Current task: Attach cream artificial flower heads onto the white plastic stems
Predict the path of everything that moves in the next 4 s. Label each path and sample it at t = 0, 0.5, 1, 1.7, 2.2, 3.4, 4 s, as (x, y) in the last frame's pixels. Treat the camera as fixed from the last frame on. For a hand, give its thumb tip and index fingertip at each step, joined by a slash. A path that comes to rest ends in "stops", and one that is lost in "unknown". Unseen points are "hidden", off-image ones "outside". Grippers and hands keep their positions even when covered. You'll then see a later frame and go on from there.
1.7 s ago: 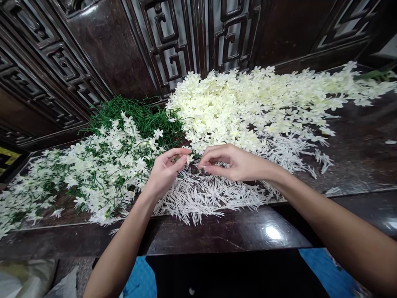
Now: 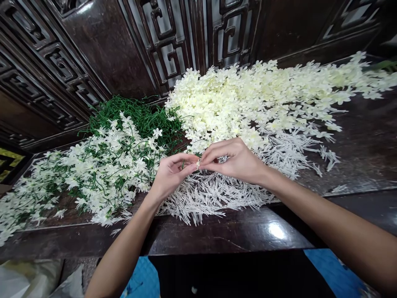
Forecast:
left hand: (200, 166)/(200, 161) (197, 163)/(197, 157) (192, 157)/(195, 150) (190, 156)/(189, 144) (197, 165)/(198, 151) (193, 163)/(202, 161) (193, 165)/(199, 166)
right hand: (198, 170)/(197, 171) (201, 167)/(197, 162) (199, 161)/(198, 161) (199, 163)/(197, 162) (198, 162)/(197, 163) (203, 163)/(201, 169) (205, 165)/(200, 170)

